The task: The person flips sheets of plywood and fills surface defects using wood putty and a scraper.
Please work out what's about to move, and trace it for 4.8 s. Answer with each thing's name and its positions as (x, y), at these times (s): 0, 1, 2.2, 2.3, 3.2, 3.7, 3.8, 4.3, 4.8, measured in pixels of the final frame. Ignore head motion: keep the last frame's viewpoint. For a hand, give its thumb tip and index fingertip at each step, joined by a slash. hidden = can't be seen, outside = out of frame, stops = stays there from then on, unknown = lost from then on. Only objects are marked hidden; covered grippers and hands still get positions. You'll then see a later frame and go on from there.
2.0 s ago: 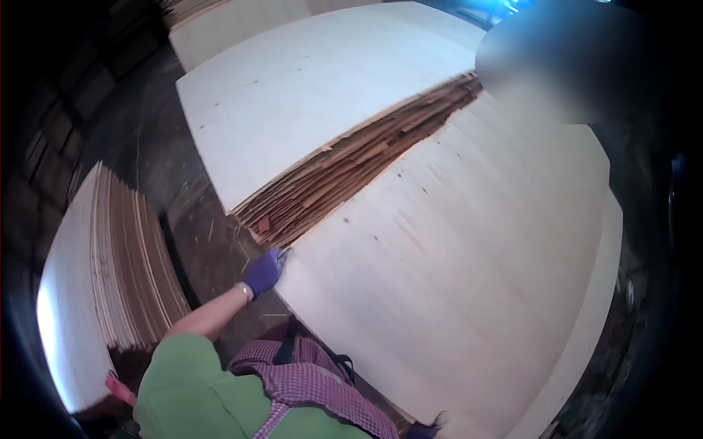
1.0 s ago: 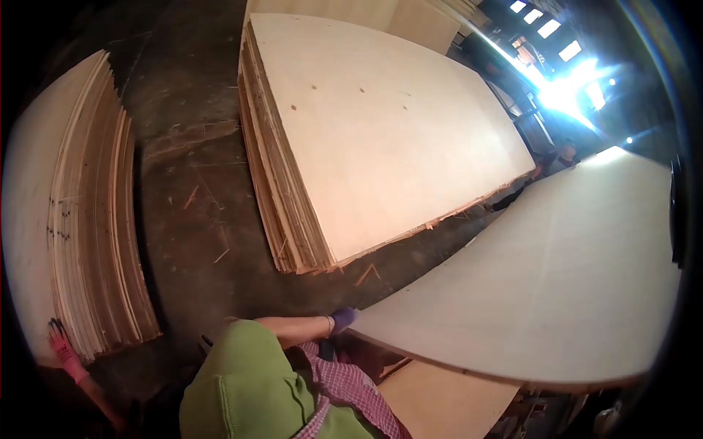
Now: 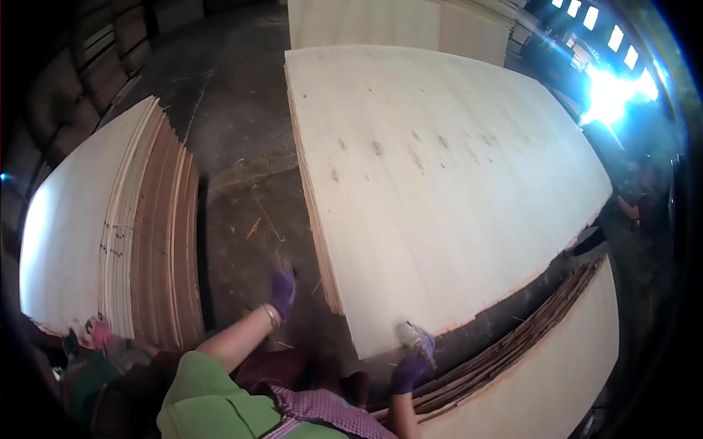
narrow metal blade: hidden hidden (419, 146) (417, 146) (413, 144) (412, 144) (410, 145) (522, 176) (535, 294)
scraper with lump of putty: (414, 337) (417, 323) (518, 167) (503, 153) (454, 149) (534, 211) (551, 219) (565, 285) (560, 326)
left hand: (296, 270)/(296, 270) (329, 232)/(346, 232) (416, 151)/(414, 151) (416, 152)/(413, 151) (412, 152)/(409, 150) (409, 153)/(410, 151) (408, 153)/(408, 151) (520, 178)/(520, 178) (540, 299)/(546, 310)
right hand: (412, 345)/(414, 338) (414, 322)/(414, 315) (522, 168)/(514, 169) (507, 153)/(503, 156) (460, 149)/(455, 150) (534, 215)/(526, 213) (557, 218)/(547, 217) (568, 289)/(562, 282) (564, 335)/(560, 317)

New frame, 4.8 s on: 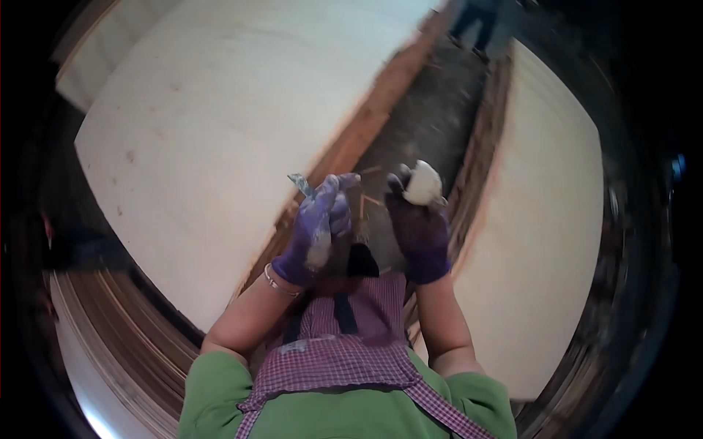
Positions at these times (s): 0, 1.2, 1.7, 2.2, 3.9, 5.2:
plywood sheet: (544, 219) (495, 338) (515, 289) (523, 247) (577, 192) (142, 122)
narrow metal blade: (302, 187) hidden hidden hidden hidden (102, 242)
scraper with lump of putty: (422, 183) (422, 372) (403, 387) (473, 388) hidden (223, 298)
left hand: (323, 185)/(354, 188) (400, 356)/(396, 356) (376, 378)/(375, 375) (329, 330)/(324, 333) (304, 314)/(306, 313) (111, 248)/(103, 239)
right hand: (433, 198)/(416, 166) (424, 376)/(424, 370) (407, 390)/(404, 381) (471, 391)/(473, 386) unknown

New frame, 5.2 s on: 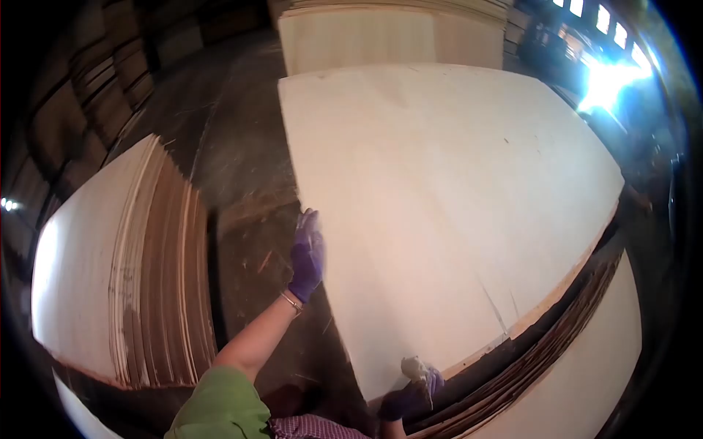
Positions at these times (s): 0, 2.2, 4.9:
plywood sheet: (582, 373) outside (556, 430)
scraper with lump of putty: (416, 371) outside outside
left hand: (312, 234)/(309, 215) outside (408, 394)/(414, 389)
right hand: (416, 379)/(415, 370) outside outside

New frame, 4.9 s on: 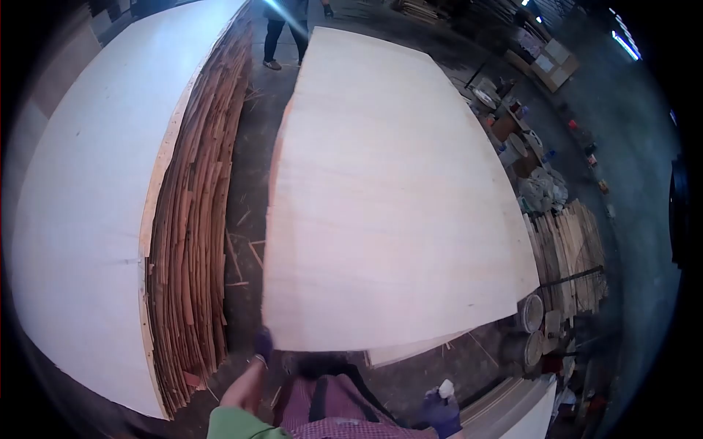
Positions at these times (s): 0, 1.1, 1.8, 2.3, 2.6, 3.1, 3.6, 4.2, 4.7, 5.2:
plywood sheet: (395, 187) (381, 193) (381, 204) (345, 263) (222, 324) (35, 213) (47, 289) (42, 268) (56, 264) (102, 237)
narrow metal blade: hidden hidden (245, 404) hidden hidden hidden hidden hidden (63, 366) (59, 340)
scraper with lump of putty: (446, 390) (468, 350) (475, 327) (528, 375) hidden hidden (157, 410) (133, 389) (131, 390) (133, 420)
left hand: (269, 335)/(267, 326) (253, 369)/(249, 365) (253, 409)/(247, 407) (237, 377)/(240, 379) (255, 367)/(258, 368) (208, 389)/(221, 396) (179, 412)/(187, 416) (67, 370)/(59, 365) (64, 368)/(56, 361) outside/(109, 402)
right hand: (453, 393)/(440, 390) (474, 356)/(469, 350) (477, 324)/(466, 322) (524, 386)/(533, 365) unknown

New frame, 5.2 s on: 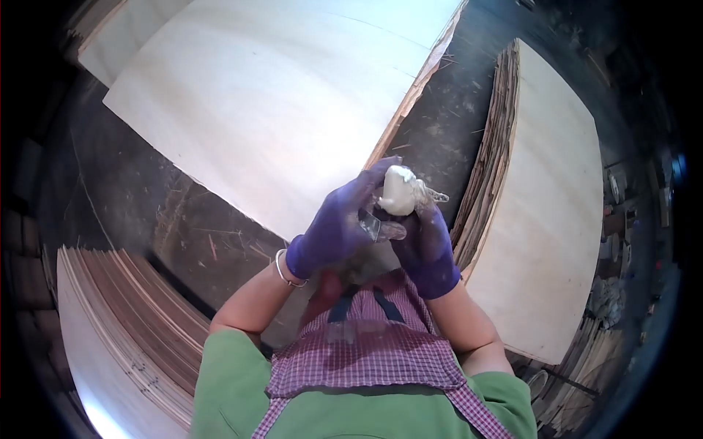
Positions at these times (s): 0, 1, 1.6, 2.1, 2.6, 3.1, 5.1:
plywood sheet: (544, 203) (544, 203) (544, 203) (544, 203) (544, 203) (544, 203) (547, 252)
narrow metal blade: (211, 115) (287, 64) (282, 71) (321, 52) (436, 88) (452, 118) hidden
scraper with lump of putty: (404, 191) (382, 46) (416, 70) (495, 90) (494, 99) (465, 147) (461, 320)
left hand: (402, 232)/(393, 162) (290, 72)/(290, 76) (283, 78)/(278, 77) (316, 56)/(315, 55) (436, 89)/(434, 83) (446, 152)/(444, 123) (462, 304)/(457, 303)
right hand: (417, 198)/(393, 181) (384, 42)/(384, 46) (414, 66)/(409, 66) (501, 92)/(488, 88) (501, 107)/(486, 100) (449, 169)/(444, 158) (462, 324)/(461, 316)

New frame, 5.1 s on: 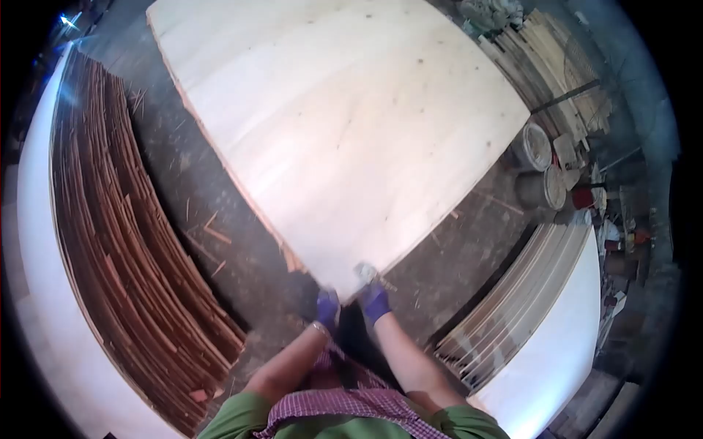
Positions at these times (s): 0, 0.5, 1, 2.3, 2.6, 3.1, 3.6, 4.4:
plywood sheet: (341, 104) (326, 80) (338, 85) (251, 93) (233, 90) (299, 78) stops
narrow metal blade: hidden hidden hidden (210, 303) (209, 318) (285, 253) (408, 149) (390, 80)
scraper with lump of putty: (368, 273) (368, 274) (376, 276) (418, 327) (383, 335) (336, 330) (466, 191) (446, 89)
left hand: (332, 289)/(331, 289) (333, 301)/(332, 301) (326, 294)/(329, 293) (208, 303)/(215, 307) (204, 317)/(203, 318) (319, 373)/(303, 322) (420, 153)/(409, 148) (389, 85)/(387, 82)
right hand: (373, 276)/(364, 271) (370, 274)/(364, 271) (369, 284)/(372, 278) (408, 341)/(406, 327) (388, 336)/(378, 330) (343, 327)/(328, 314) (472, 191)/(459, 187) (449, 90)/(448, 86)

